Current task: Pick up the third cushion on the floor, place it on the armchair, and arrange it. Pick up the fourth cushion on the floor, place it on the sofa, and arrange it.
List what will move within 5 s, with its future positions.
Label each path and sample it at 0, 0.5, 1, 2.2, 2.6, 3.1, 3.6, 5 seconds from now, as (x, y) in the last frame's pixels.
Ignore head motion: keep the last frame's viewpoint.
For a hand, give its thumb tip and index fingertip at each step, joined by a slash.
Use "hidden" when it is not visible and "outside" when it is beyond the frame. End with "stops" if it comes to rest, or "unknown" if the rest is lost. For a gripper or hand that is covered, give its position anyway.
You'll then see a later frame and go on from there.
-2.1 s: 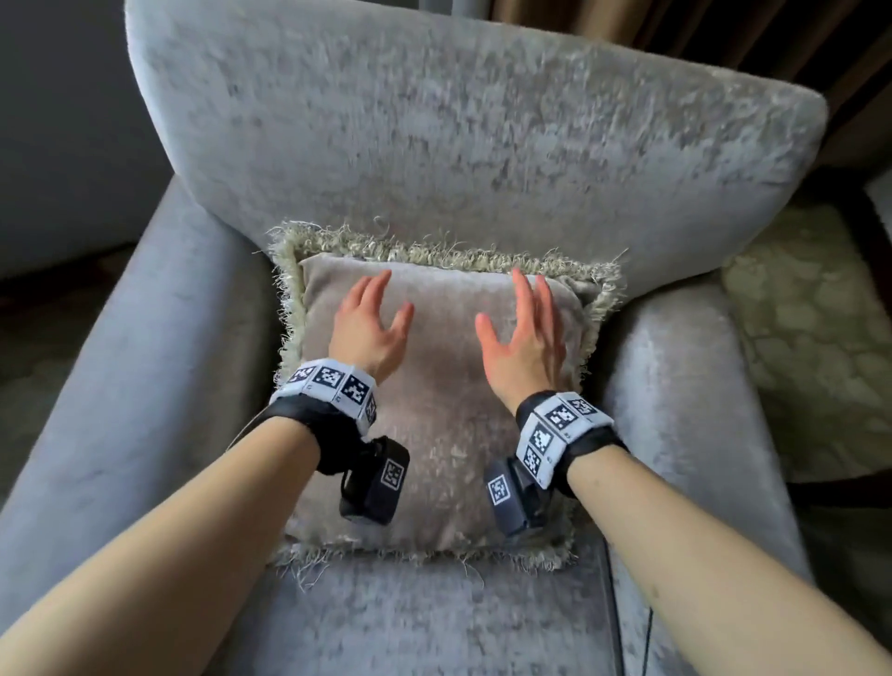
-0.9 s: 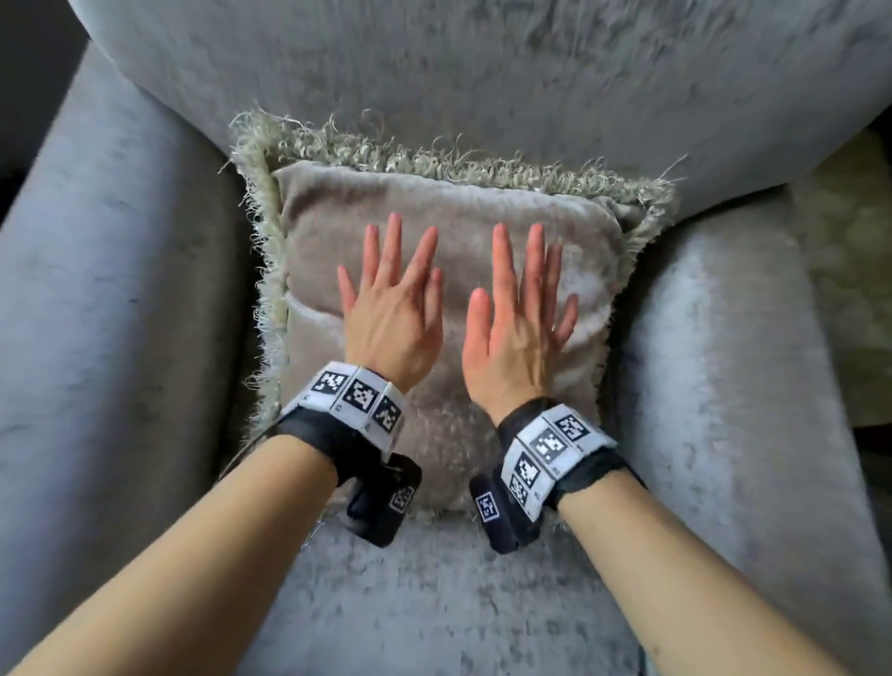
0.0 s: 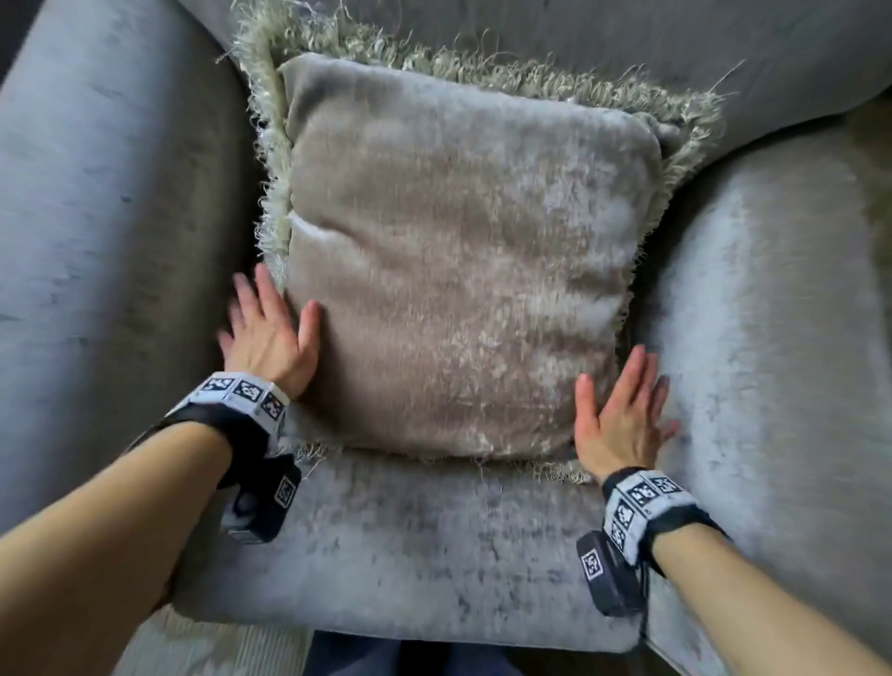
taupe velvet fringed cushion: (460, 265) (460, 265) (449, 270) (503, 116) (437, 130) stops
left hand: (317, 305)/(266, 268) (357, 241)/(269, 230) (367, 262)/(303, 308) (397, 75)/(275, 23) outside unknown
right hand: (579, 378)/(633, 352) (478, 161)/(545, 94) (485, 166)/(535, 156) (632, 121)/(719, 123) (669, 49)/(709, 11) unknown

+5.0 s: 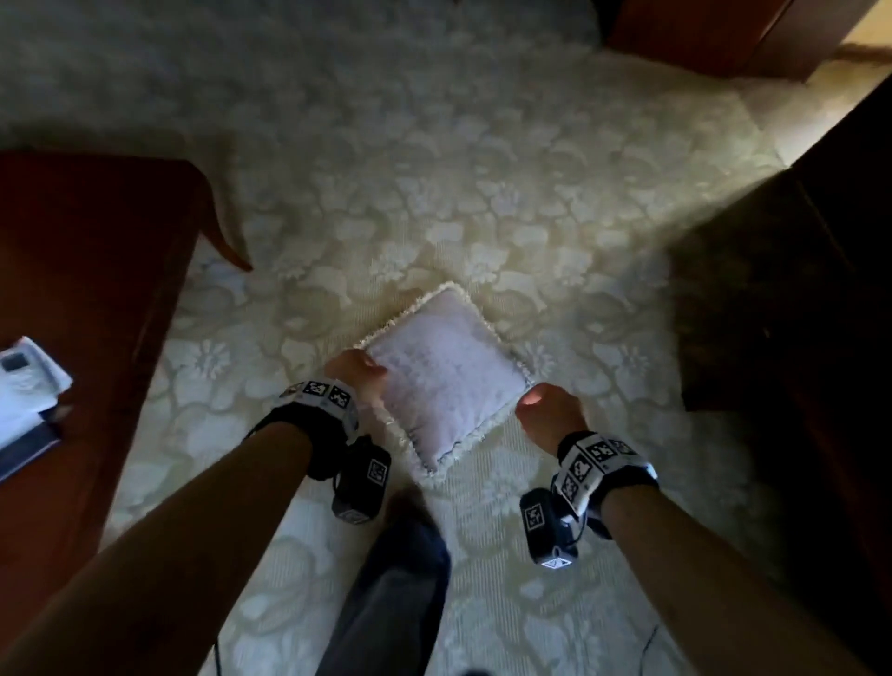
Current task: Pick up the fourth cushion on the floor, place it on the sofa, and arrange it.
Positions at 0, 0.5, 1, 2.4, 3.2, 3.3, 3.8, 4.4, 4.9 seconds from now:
pale beige velvet fringed cushion: (442, 376) (442, 376) (437, 375) hidden hidden hidden hidden hidden outside
left hand: (381, 375)/(378, 384) (418, 359)/(381, 369) (407, 360)/(379, 395) unknown
right hand: (528, 415)/(524, 429) (464, 342)/(481, 332) (456, 338)/(472, 333) unknown

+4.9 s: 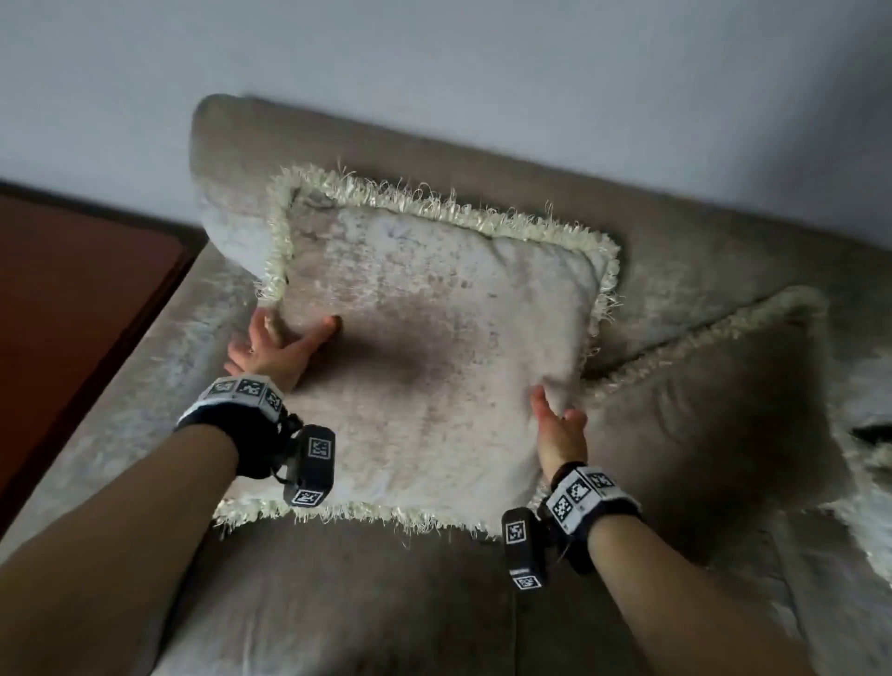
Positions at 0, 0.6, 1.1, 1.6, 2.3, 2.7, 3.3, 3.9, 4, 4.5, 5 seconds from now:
pale beige velvet fringed cushion: (425, 355) (414, 381) (414, 381) (414, 381) (414, 381) (414, 381) (400, 384) (408, 365) (399, 364) (399, 369) (404, 345)
left hand: (335, 314)/(267, 311) (395, 306)/(383, 260) (389, 368)/(396, 329) (337, 422)/(355, 391) (359, 419)/(365, 417) (361, 402)/(360, 361) (336, 435)/(316, 427) (302, 366)/(305, 369) (292, 344)/(293, 346) (330, 346)/(294, 308) (313, 323)/(285, 301)
right hand: (538, 384)/(563, 400) (447, 321)/(476, 279) (445, 365)/(456, 330) (430, 446)/(431, 425) (397, 458)/(402, 425) (448, 417)/(482, 388) (417, 354)/(475, 325) (478, 349)/(517, 379) (474, 353)/(510, 381) (450, 392)/(520, 356) (485, 361)/(517, 349)

